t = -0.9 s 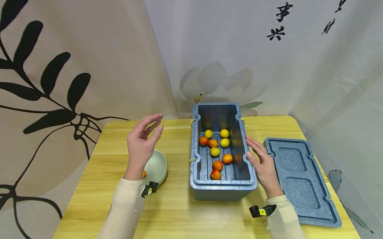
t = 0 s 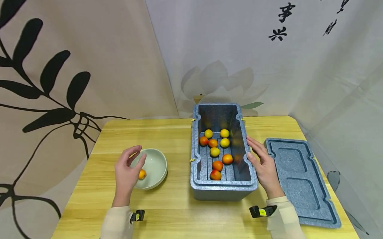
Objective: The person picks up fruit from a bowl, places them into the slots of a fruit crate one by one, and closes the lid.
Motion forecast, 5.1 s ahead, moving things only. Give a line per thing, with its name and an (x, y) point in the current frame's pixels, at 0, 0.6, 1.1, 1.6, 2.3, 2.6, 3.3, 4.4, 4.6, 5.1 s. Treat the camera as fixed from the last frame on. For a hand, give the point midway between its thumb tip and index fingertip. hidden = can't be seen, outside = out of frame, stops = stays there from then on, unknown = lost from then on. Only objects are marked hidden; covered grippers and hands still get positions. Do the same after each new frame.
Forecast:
orange-red fruit: (142, 175) (142, 175) (141, 174) (146, 174) (148, 174) (148, 173) (148, 170) (157, 143) (160, 138) (174, 123)
left hand: (140, 152) (140, 163) (141, 169) (144, 172) (147, 172) (147, 171) (147, 168) (153, 144) (157, 139) (172, 124)

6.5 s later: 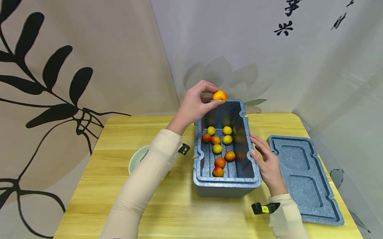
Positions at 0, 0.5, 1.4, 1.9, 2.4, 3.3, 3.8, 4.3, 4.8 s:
orange-red fruit: (220, 97) (222, 99) (217, 132) stops
left hand: (217, 97) (221, 99) (220, 98) (215, 102) (206, 109) (248, 211) (294, 188) (275, 177) (270, 173)
right hand: (247, 144) (247, 144) (247, 144) (247, 144) (247, 144) (292, 163) (330, 174) (330, 188) (326, 188)

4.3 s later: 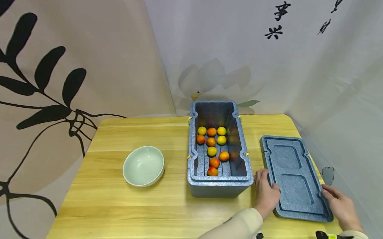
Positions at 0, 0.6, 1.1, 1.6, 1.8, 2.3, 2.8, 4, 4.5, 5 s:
blue foam crate lid: (294, 176) (291, 176) (306, 175) (316, 170) (307, 160) (252, 137) (223, 131) (248, 86) (253, 111) (242, 124)
left hand: (268, 176) (263, 172) (275, 166) (281, 157) (272, 150) (212, 127) (187, 127) (181, 109) (182, 115) (179, 114)
right hand: (320, 185) (316, 186) (328, 183) unknown

